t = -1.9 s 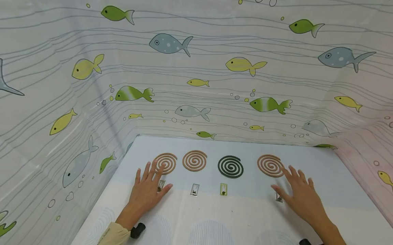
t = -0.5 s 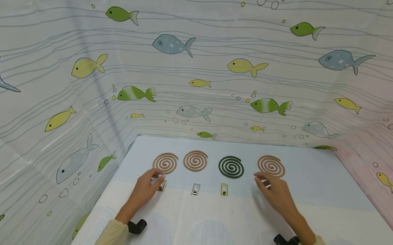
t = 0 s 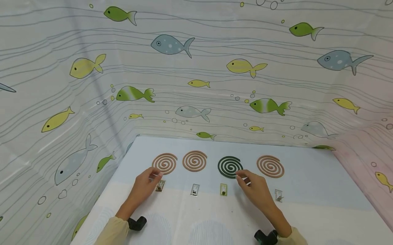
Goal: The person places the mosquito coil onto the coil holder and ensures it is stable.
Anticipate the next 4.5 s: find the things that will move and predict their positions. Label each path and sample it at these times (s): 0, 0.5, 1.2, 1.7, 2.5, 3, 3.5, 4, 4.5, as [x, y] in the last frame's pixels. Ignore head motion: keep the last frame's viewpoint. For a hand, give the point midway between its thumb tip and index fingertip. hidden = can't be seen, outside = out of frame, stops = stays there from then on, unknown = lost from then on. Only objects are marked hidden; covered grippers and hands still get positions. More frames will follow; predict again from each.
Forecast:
left hand: [157, 174] [155, 171] [155, 166] [151, 164] [151, 162] [150, 162] [150, 161] [150, 163] [152, 165]
right hand: [233, 177] [217, 176] [201, 174] [188, 175] [175, 174] [169, 170] stops

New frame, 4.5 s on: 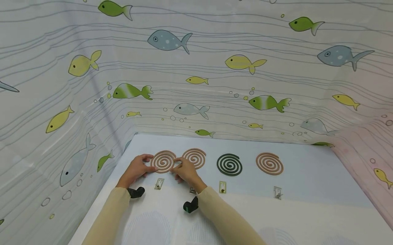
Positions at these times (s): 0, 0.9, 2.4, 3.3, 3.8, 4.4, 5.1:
right hand: [168, 166] [168, 167] [169, 168] [166, 162] [163, 161] [163, 162] [160, 168]

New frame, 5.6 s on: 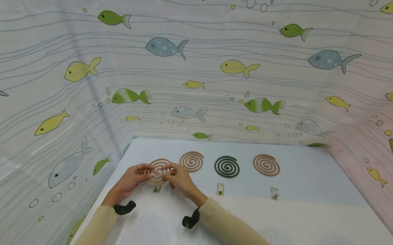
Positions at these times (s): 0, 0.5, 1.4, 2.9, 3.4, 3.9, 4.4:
brown spiral mosquito coil: [158, 172] [157, 175] [155, 180] [154, 186] stops
left hand: [149, 172] [147, 175] [146, 181] [147, 186] stops
right hand: [157, 174] [155, 177] [153, 183] [152, 189] stops

